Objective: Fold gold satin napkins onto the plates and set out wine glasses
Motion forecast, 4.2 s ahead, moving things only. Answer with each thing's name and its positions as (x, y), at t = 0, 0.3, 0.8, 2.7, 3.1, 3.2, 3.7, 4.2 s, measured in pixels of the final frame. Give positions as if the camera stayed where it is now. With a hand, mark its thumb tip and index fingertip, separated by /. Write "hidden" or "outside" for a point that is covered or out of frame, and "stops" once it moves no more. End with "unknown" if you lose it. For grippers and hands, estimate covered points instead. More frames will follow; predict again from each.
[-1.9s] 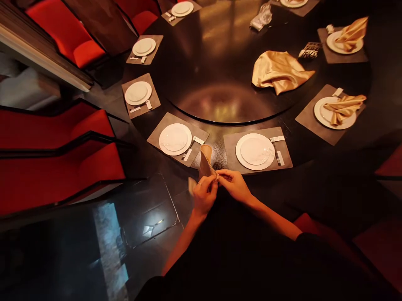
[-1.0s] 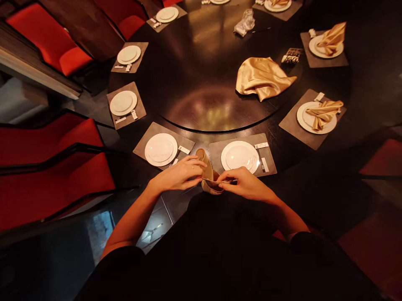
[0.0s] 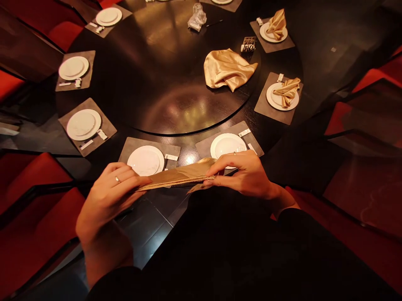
gold satin napkin: (179, 175) (171, 179) (163, 124) (193, 159) (184, 153) (185, 154) (191, 155) (193, 154)
left hand: (148, 189)/(153, 184) (128, 191)/(132, 187) (106, 109)/(98, 106) (183, 189)/(186, 187) (181, 187)/(184, 185) (182, 187)/(185, 185) (180, 189)/(181, 187) (184, 185)/(183, 185)

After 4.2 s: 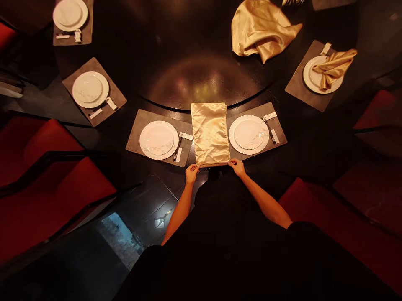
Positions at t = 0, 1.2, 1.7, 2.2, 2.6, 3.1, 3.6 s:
gold satin napkin: (210, 134) (211, 139) (212, 142) (210, 137) (211, 144) (211, 147) (213, 152)
left hand: (200, 166)/(198, 166) (201, 168)/(196, 169) (200, 169)/(197, 168) (193, 152)/(190, 151) (197, 166)/(196, 164) (200, 167)/(197, 167) (204, 177)/(202, 176)

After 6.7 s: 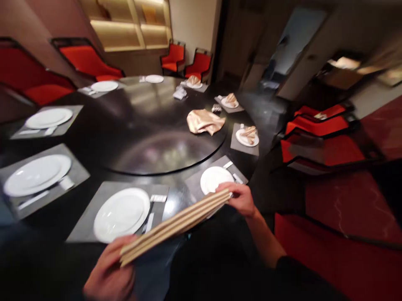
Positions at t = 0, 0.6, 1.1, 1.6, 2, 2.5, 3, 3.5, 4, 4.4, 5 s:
gold satin napkin: (177, 226) (188, 210) (191, 213) (192, 214) (191, 214) (188, 215) (192, 218) (192, 214) (190, 218) stops
left hand: (136, 245)/(127, 245) (172, 229)/(170, 227) (182, 232)/(184, 226) unknown
right hand: (219, 200)/(218, 195) (205, 207)/(210, 203) (208, 214)/(205, 214) (209, 219)/(206, 215) (209, 216)/(205, 214) (201, 211)/(200, 210) (184, 199)/(183, 196) (189, 224)/(189, 224) (200, 220)/(195, 219) (201, 224)/(196, 222) (200, 224)/(197, 224)

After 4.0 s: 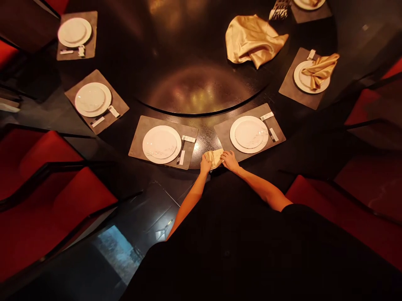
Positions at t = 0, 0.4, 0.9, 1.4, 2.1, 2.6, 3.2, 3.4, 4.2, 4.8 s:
gold satin napkin: (215, 158) (215, 160) (216, 159) (212, 164) (211, 162) (229, 146) (243, 139) (252, 131) stops
left hand: (212, 161)/(208, 155) (216, 164)/(219, 162) (216, 165)/(217, 165) (213, 159)/(213, 160) (214, 166)/(212, 160) (236, 152)/(237, 147) (246, 139)/(240, 140) (232, 142)/(230, 145) (220, 155)/(218, 157) (246, 142)/(244, 143)
right hand: (223, 161)/(219, 159) (224, 164)/(220, 162) (223, 164)/(221, 163) (215, 159)/(213, 156) (215, 157)/(212, 157) unknown

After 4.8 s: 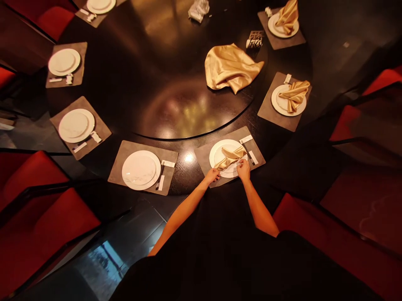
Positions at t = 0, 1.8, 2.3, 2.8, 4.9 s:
gold satin napkin: hidden hidden (55, 212) outside (67, 97)
left hand: (221, 172)/(218, 173) outside unknown

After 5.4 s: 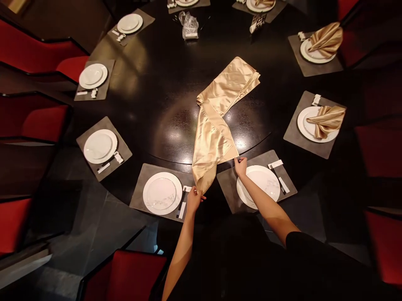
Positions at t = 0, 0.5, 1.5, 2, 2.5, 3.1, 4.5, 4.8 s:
gold satin napkin: (212, 144) (210, 155) (227, 176) (240, 157) (203, 137) (201, 139) (210, 135) (217, 131)
left hand: (202, 191)/(199, 191) (205, 205)/(201, 206) (212, 174)/(214, 155) (201, 176)/(197, 178) (190, 167)/(184, 166) (180, 174)/(177, 170) (175, 156)/(177, 158) (194, 125)/(194, 126)

